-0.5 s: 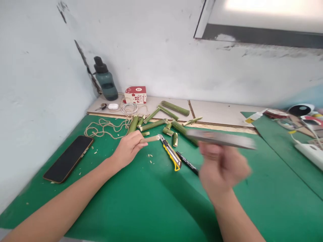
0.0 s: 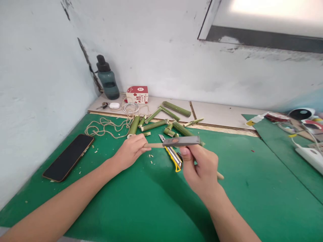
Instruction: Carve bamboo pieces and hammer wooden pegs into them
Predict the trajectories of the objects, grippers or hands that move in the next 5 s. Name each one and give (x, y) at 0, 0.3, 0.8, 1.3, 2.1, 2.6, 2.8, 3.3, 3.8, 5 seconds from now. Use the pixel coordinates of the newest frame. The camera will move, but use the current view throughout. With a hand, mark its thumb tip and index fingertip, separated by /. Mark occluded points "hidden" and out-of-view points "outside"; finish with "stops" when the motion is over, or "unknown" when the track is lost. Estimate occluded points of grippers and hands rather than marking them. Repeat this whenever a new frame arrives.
hammer with wooden handle: (182, 142) (181, 142) (181, 143) (209, 144) (195, 142) (248, 147) (239, 143) (196, 137) (183, 139) (222, 144)

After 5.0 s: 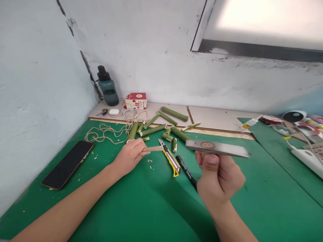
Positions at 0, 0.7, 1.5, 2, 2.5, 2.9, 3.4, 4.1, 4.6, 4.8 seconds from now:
hammer with wooden handle: (215, 149) (263, 151) (182, 142) (177, 147) (176, 171) (169, 179) (165, 181) (166, 189) (165, 191) (170, 202)
thin wooden-handled carving chisel: (151, 149) (149, 146) (149, 145) (150, 149) (156, 161) (156, 164) (155, 167) (155, 170) (154, 171) (152, 174)
left hand: (148, 150)/(143, 154) (147, 149)/(142, 153) (146, 147)/(141, 151) (147, 149)/(141, 152) (153, 163)/(148, 164) (150, 160)/(155, 150) (151, 163)/(157, 151) (153, 158)/(144, 163) (151, 160)/(141, 164) (147, 160)/(136, 164)
right hand: (221, 154)/(210, 158) (216, 150)/(203, 152) (191, 149)/(185, 153) (193, 150)/(186, 154) (161, 176)/(161, 164) (166, 172)/(158, 169) (159, 174)/(157, 173) (161, 173)/(156, 179) (159, 174)/(156, 181) (160, 179)/(157, 183)

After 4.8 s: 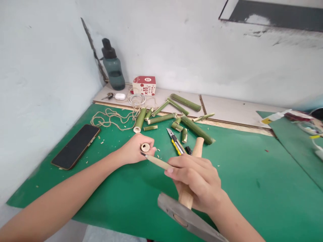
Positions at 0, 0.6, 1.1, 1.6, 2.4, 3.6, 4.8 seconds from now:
hammer with wooden handle: (186, 198) (183, 185) (178, 180) (173, 176) (177, 177) (177, 173) (181, 176)
thin wooden-handled carving chisel: (164, 165) (166, 160) (164, 156) (163, 155) stops
short green bamboo tube: (145, 147) (147, 150) (149, 148) (151, 150) (149, 148) (150, 153) (149, 152)
left hand: (156, 149)/(144, 152) (159, 149)/(150, 151) (162, 149)/(152, 150) (159, 150)/(154, 153) (158, 150)/(154, 150) (165, 163)/(154, 155) (164, 165)/(155, 152)
right hand: (173, 171)/(170, 176) (172, 166)/(172, 174) (174, 165)/(170, 169) (167, 168)/(168, 169) (170, 164)/(170, 168) (173, 163)/(170, 165) (171, 165)/(171, 167)

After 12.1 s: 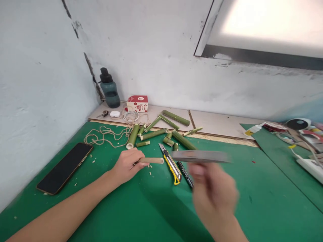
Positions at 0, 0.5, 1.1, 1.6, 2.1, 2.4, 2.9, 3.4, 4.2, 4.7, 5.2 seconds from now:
hammer with wooden handle: (199, 157) (235, 160) (239, 172) stops
thin wooden-handled carving chisel: (149, 160) (148, 159) (153, 162) (180, 149) (173, 150) (168, 168) (152, 168) (152, 166) (184, 143) (190, 136) (210, 171)
short green bamboo tube: hidden hidden hidden (134, 152) (133, 157) (136, 156) (136, 159) (145, 160) (138, 158) (140, 152) (67, 157)
left hand: (148, 162)/(143, 164) (148, 161)/(142, 165) (151, 165)/(142, 166) (146, 156)/(140, 143) (136, 160)/(137, 151) (137, 160)/(137, 152) (139, 163)/(137, 153) (148, 163)/(149, 156) (143, 161)/(141, 156) (140, 156)/(145, 150) (81, 153)/(64, 154)
right hand: (195, 163)/(186, 163) (219, 139)/(216, 140) (159, 169)/(151, 156) (188, 148)/(184, 151) (175, 153)/(173, 151) (173, 170)/(172, 171) (159, 175)/(156, 175) (155, 170)/(151, 169) (187, 143)/(187, 144) (195, 140)/(193, 137) (214, 177)/(207, 169)

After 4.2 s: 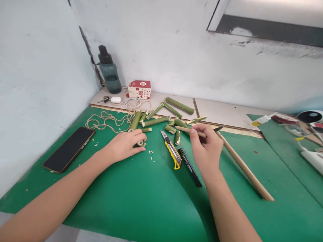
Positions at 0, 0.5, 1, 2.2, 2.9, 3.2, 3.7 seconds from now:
thin wooden-handled carving chisel: (188, 130) (195, 123) (212, 158) stops
short green bamboo tube: (140, 143) (142, 138) (66, 133) (144, 223) (137, 135) (138, 135) (140, 141)
left hand: (145, 146)/(143, 141) (142, 141)/(147, 135) (80, 130)/(62, 130) (135, 219)/(142, 198) (145, 138)/(144, 134) (139, 142)/(143, 134) (150, 147)/(148, 137)
right hand: (192, 130)/(191, 131) (200, 127)/(198, 124) (217, 164)/(209, 156) (196, 208)/(189, 196) (178, 153)/(173, 143) (171, 149)/(166, 141) (166, 152)/(164, 142)

